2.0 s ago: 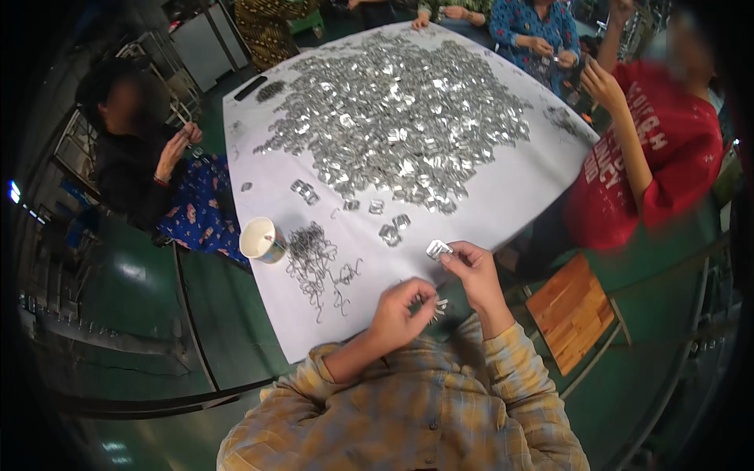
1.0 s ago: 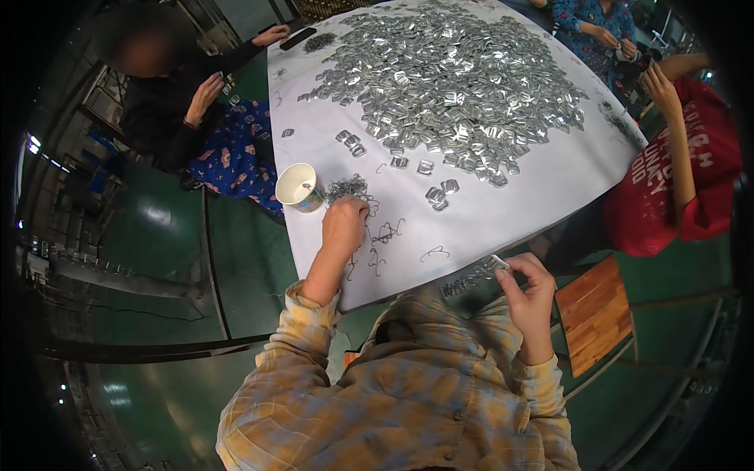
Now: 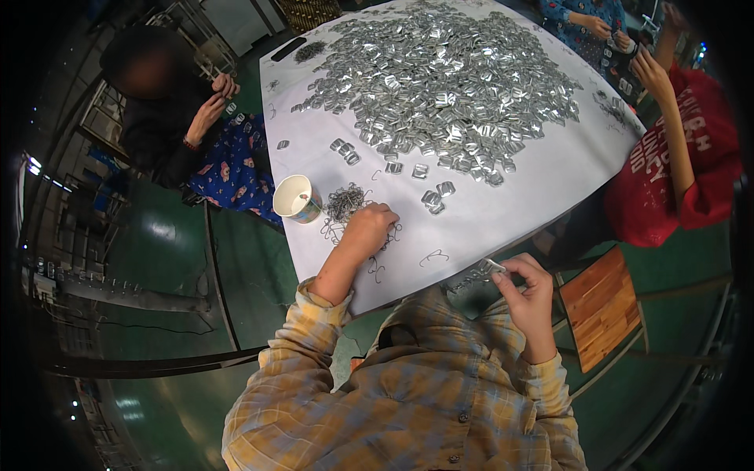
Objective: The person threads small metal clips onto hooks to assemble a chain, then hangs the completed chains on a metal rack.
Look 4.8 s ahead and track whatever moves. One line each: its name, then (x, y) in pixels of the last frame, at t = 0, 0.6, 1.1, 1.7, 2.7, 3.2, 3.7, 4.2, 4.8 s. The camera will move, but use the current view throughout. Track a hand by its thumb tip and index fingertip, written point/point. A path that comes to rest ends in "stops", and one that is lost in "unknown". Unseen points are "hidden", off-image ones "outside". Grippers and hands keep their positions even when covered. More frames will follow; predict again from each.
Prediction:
chain of metal clips and hooks: (471, 279) (478, 280) (479, 281) (473, 283) (469, 276) (475, 274) (466, 284) (486, 267) (466, 282)
small silver metal clip: (496, 265) (495, 267) (490, 268) (478, 275) hidden hidden hidden hidden hidden
small silver metal clip: (430, 198) (430, 198) (430, 198) (430, 198) (476, 235) (487, 255) (490, 264) (494, 260) (485, 265)
left hand: (390, 224)/(396, 218) (391, 226)/(389, 227) (409, 225)/(410, 221) (469, 272)/(469, 265) (467, 266)/(464, 262) (472, 263)/(472, 255) (467, 273)/(468, 267) (376, 218)/(378, 219) (384, 208)/(382, 208)
right hand: (496, 275)/(501, 267) (498, 278)/(502, 272) (492, 278)/(495, 272) (486, 266)/(488, 263) (477, 239)/(479, 223) (483, 261)/(492, 247) (487, 268)/(497, 257) stops

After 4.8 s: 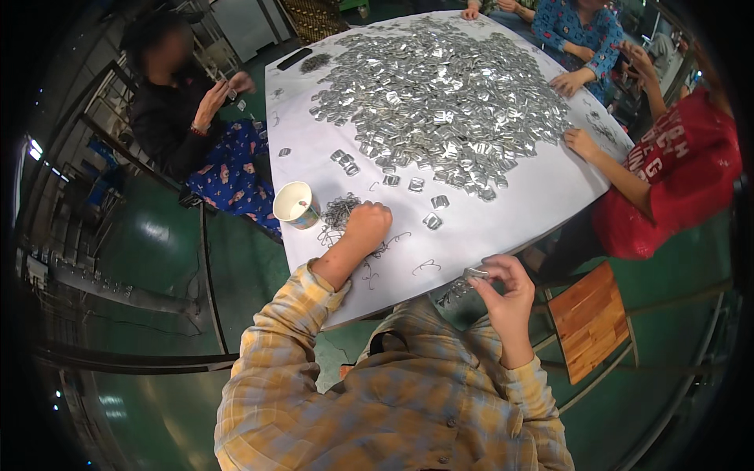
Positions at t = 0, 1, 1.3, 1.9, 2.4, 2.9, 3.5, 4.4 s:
small silver metal clip: (476, 273) (465, 274) (460, 278) (465, 279) (464, 278) hidden hidden hidden
small silver metal clip: (432, 221) (432, 221) (432, 221) (432, 221) (432, 221) (432, 221) (447, 226) (474, 266)
left hand: (379, 220)/(377, 219) (453, 273)/(456, 269) (456, 276)/(458, 272) (460, 284)/(461, 278) (457, 281)/(456, 275) (451, 286)/(453, 280) (448, 283)/(448, 279) (463, 287)/(464, 281)
right hand: (473, 279)/(485, 262) (462, 282)/(471, 260) (455, 287)/(464, 260) (460, 287)/(473, 254) (459, 284)/(472, 254) (465, 246)/(469, 235) (452, 229)/(451, 231) (474, 278)/(476, 269)

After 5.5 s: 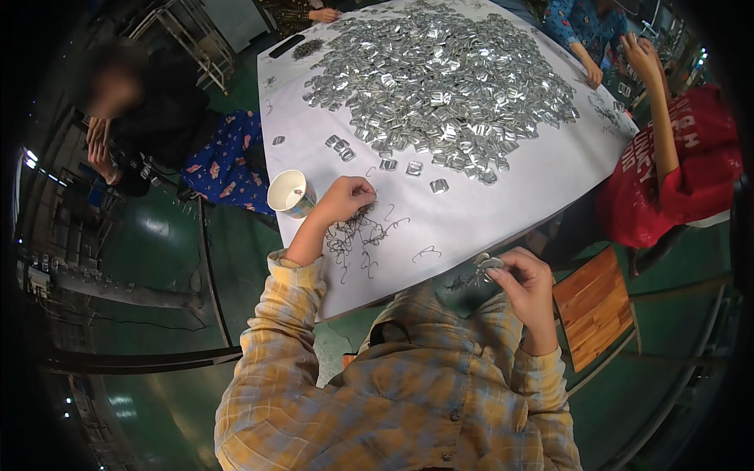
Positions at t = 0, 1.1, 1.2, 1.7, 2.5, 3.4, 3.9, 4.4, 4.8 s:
small silver metal clip: (490, 264) (469, 265) hidden hidden hidden hidden hidden hidden hidden
small silver metal clip: (438, 186) (438, 186) (438, 186) (448, 188) (481, 260) (491, 261) (501, 263) (499, 276) (497, 273)
thin wire hook: hidden hidden hidden hidden hidden hidden (452, 226) (487, 253) (487, 261)
left hand: (372, 199)/(369, 199) (463, 263)/(463, 257) (459, 264)/(459, 257) (452, 270)/(453, 266) (470, 270)/(467, 262) (389, 210)/(389, 213) (445, 227)/(447, 223) (484, 255)/(484, 252) (482, 261)/(483, 256)
right hand: (491, 272)/(496, 266) (471, 274)/(474, 266) (474, 251)/(475, 243) (441, 194)/(450, 189) (486, 274)/(484, 260) (497, 269)/(496, 261) (494, 272)/(495, 264) stops

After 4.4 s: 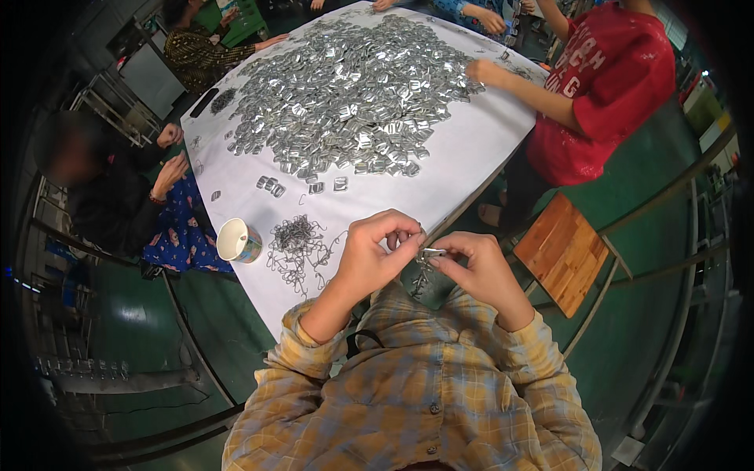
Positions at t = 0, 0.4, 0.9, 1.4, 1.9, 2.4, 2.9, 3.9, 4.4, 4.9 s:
chain of metal clips and hooks: (422, 274) (424, 272) (429, 267) (438, 270) (454, 251) (452, 256) (447, 263) (425, 271) (428, 276) (440, 262)
small silver metal clip: (434, 252) (430, 250) (424, 246) (414, 243) hidden hidden hidden hidden hidden hidden
small silver metal clip: hidden hidden hidden (424, 160) (438, 228) (439, 234) (453, 232) (436, 251) (442, 254) (464, 247)
left hand: (418, 239)/(417, 236) (419, 245)/(417, 241) (416, 246)/(415, 242) (415, 248)/(414, 244) (425, 248)/(426, 242) (408, 251)/(410, 243) (266, 264)/(267, 265) (406, 253)/(413, 245) (424, 251)/(435, 231) (460, 238)/(470, 217)
right hand: (437, 259)/(434, 251) (433, 257)/(430, 248) (425, 187)/(430, 178) (427, 162)/(427, 158) (441, 234)/(438, 228) (440, 239)/(439, 236) (452, 236)/(454, 231) (439, 258)/(438, 247) (444, 261)/(444, 249) (462, 256)/(461, 248)

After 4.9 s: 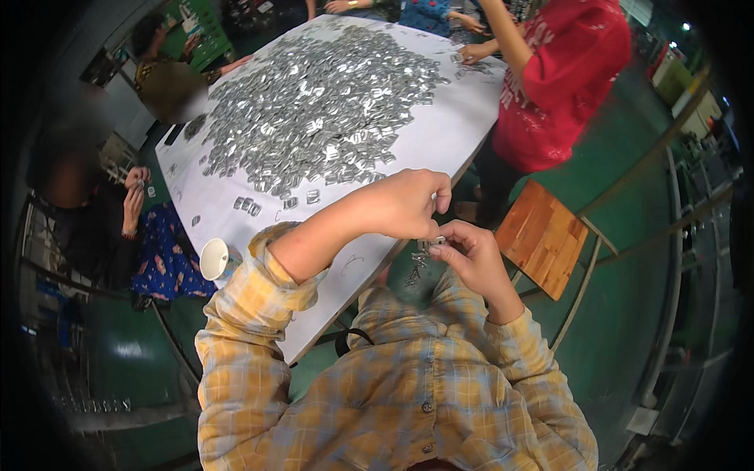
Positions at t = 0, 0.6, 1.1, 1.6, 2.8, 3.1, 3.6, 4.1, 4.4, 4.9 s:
chain of metal clips and hooks: (419, 263) (468, 255) (646, 330) hidden hidden hidden hidden hidden hidden hidden
small silver metal clip: (435, 241) (543, 226) hidden hidden hidden hidden hidden hidden hidden hidden
left hand: (428, 232)/(435, 212) (569, 211)/(577, 192) (601, 243)/(605, 221) (584, 272)/(588, 258) (568, 287)/(567, 273) (565, 294)/(567, 282) (548, 291)/(548, 279) (542, 290)/(541, 279) (541, 296)/(541, 285) (567, 330)/(568, 318)
right hand: (434, 250)/(432, 243) (539, 233)/(537, 230) unknown

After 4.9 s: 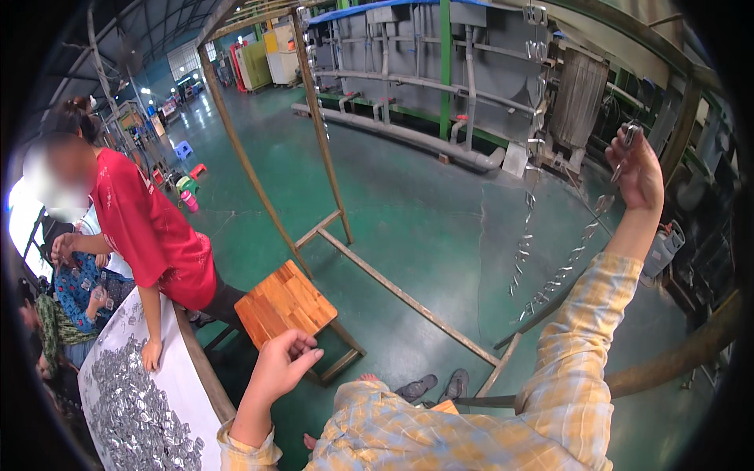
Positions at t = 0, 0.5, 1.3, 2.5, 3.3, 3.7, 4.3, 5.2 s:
chain of metal clips and hooks: (587, 239) (484, 303) (364, 321) (358, 322) (358, 327) (351, 307) (372, 313) (365, 315)
thin wire hook: hidden hidden (332, 265) (323, 288) (326, 278) (314, 245) (333, 252) (327, 256)
left hand: (319, 354)/(311, 348) (376, 320)/(378, 310) (327, 278)/(329, 270) (298, 315)/(306, 295) (308, 309)/(313, 291) (291, 257)/(300, 238) (322, 264)/(324, 258) (314, 278)/(316, 267)
right hand: (639, 133)/(622, 126) (515, 248)/(496, 252) (351, 284)/(344, 286) (334, 293)/(332, 299) (339, 292)/(329, 290) (340, 268)/(327, 265) (344, 271)/(334, 259) (342, 280)/(335, 264)

